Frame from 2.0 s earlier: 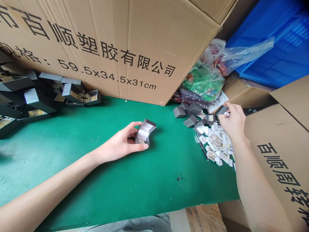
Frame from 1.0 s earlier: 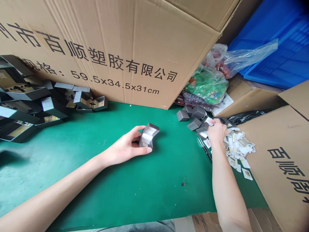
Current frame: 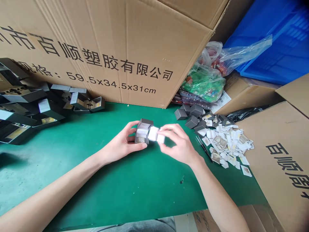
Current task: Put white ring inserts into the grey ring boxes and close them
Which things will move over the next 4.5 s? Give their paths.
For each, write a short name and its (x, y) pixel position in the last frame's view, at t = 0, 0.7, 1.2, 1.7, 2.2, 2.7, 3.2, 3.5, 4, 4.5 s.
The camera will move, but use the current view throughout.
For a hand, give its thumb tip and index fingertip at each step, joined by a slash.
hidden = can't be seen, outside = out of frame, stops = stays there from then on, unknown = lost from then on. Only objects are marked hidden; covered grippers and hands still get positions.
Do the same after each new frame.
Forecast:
grey ring box: (143, 131) (146, 130) (148, 133) (147, 133) (146, 132) (146, 132) (149, 134) (150, 134) (146, 130) (147, 132)
white ring insert: (156, 135) (150, 139) (147, 140) (146, 138) (146, 136) (145, 136) (147, 139) (148, 140) (145, 134) (145, 136)
left hand: (146, 144)/(142, 124) (146, 141)/(145, 124) (144, 140)/(147, 126) (146, 147)/(146, 125) (147, 145)/(145, 125) (146, 144)/(146, 124) (148, 145)/(148, 126) (148, 146)/(148, 127) (146, 142)/(144, 121) (143, 143)/(144, 119)
right hand: (164, 141)/(158, 134) (151, 147)/(149, 139) (152, 146)/(145, 140) (153, 144)/(148, 142) (153, 143)/(151, 142) (152, 140)/(153, 137) (153, 137)/(152, 138) (154, 136)/(153, 136) (152, 142)/(152, 137) (153, 145)/(147, 141)

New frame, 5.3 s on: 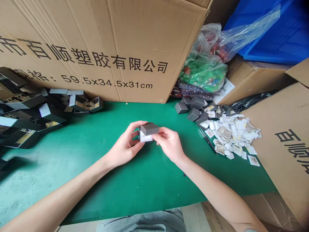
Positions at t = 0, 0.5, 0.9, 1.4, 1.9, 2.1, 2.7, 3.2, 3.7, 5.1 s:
left hand: (145, 142)/(147, 124) (146, 144)/(147, 125) (147, 142)/(145, 121) (145, 141)/(144, 120) (145, 136)/(145, 125) (146, 137)/(146, 125) (147, 139)/(146, 125) (146, 135)/(147, 122) (145, 135)/(148, 125) (149, 143)/(147, 123)
right hand: (152, 133)/(151, 133) (153, 132)/(153, 132) (155, 133)/(154, 130) (152, 141)/(148, 140) (151, 136)/(152, 135) (151, 136)/(153, 136) (151, 136)/(153, 133) (154, 132)/(152, 131) (149, 144)/(146, 130) (151, 136)/(149, 133)

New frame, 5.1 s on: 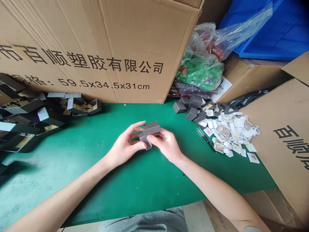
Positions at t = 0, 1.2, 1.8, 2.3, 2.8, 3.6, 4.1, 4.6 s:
grey ring box: (150, 134) (147, 136) (149, 134) (149, 135) (151, 141) hidden hidden hidden
grey ring box: hidden hidden hidden hidden hidden (41, 108) (33, 109) (29, 84)
white liner piece: hidden hidden hidden hidden hidden hidden (242, 107) (229, 111)
left hand: (147, 144)/(145, 123) (151, 155)/(148, 130) (151, 148)/(146, 126) (149, 150)/(147, 128) (149, 153)/(151, 130) (54, 106)/(48, 98) (54, 111)/(41, 100) (46, 99)/(33, 80)
right hand: (149, 137)/(147, 133) (148, 142)/(147, 144) (153, 140)/(150, 138) (151, 137)/(152, 140) (150, 145)/(156, 152) (248, 94)/(241, 104) (237, 109)/(242, 109) (224, 112)/(234, 108)

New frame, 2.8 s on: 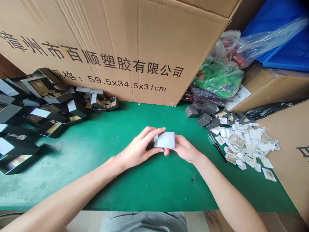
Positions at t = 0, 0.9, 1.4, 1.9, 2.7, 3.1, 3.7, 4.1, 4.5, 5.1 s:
grey ring box: hidden (72, 99) (66, 100) (69, 78) (163, 133) (159, 140) (162, 137) (166, 134) (166, 132) (168, 132)
white liner piece: hidden hidden (261, 117) (246, 120) (179, 130) (171, 135) (165, 140) (167, 137) (164, 135) (163, 137)
left hand: (162, 152)/(166, 130) (82, 98)/(78, 91) (81, 103)/(71, 92) (79, 92)/(71, 75) (155, 121)/(162, 124) (160, 126)/(167, 123) (158, 124)/(167, 133) (163, 132)/(166, 125) (165, 140)/(166, 124) (168, 142)/(168, 124)
right hand: (163, 145)/(168, 152) (271, 105)/(262, 114) (255, 119)/(261, 120) (240, 120)/(252, 117) (176, 132)/(171, 132) (173, 135)/(169, 135) (169, 144)/(165, 143) (171, 140)/(167, 138) (171, 139)/(167, 137) (170, 140)/(164, 139)

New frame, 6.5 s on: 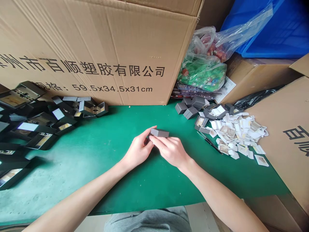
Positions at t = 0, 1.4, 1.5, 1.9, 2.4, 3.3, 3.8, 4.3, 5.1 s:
white liner piece: hidden hidden hidden hidden hidden (150, 134) (155, 137) stops
left hand: (156, 140)/(158, 128) (156, 141)/(159, 135) (156, 140)/(158, 137) (154, 141)/(158, 137) (154, 140)/(157, 138) (146, 135)/(152, 124) (148, 138)/(156, 130) (148, 139)/(156, 132) (150, 138)/(156, 133)
right hand: (158, 141)/(150, 138) (159, 141)/(151, 138) (159, 141)/(151, 138) (158, 141)/(152, 138) (157, 141)/(152, 137) (157, 143)/(152, 136) (160, 137)/(156, 128) (161, 138)/(155, 130) (161, 138)/(156, 131)

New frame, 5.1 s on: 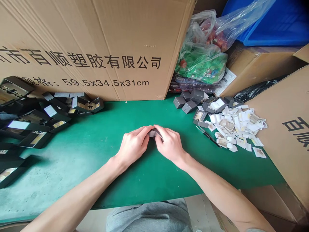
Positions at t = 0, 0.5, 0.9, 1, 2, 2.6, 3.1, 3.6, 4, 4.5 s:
grey ring box: (155, 133) (154, 132) (155, 134) (155, 134) (155, 134) (155, 133) (148, 131) (139, 135) (139, 138) (140, 137)
white liner piece: (152, 134) (151, 134) (152, 135) (152, 135) (152, 134) (153, 133) (145, 129) (137, 133) (138, 137) (138, 136)
left hand: (147, 133)/(153, 128) (145, 136)/(153, 127) (146, 136)/(154, 130) (148, 136)/(154, 130) (146, 136)/(155, 128) (150, 135)/(153, 125) (147, 127)/(149, 122) (128, 115)/(141, 130) (130, 116)/(143, 132) (131, 116)/(143, 132)
right hand: (158, 134)/(153, 126) (157, 134)/(152, 124) (158, 135)/(151, 127) (158, 135)/(152, 125) (157, 136)/(151, 123) (157, 134)/(153, 121) (183, 115)/(176, 110) (209, 104)/(205, 100) (213, 101)/(210, 98) (213, 104)/(215, 100)

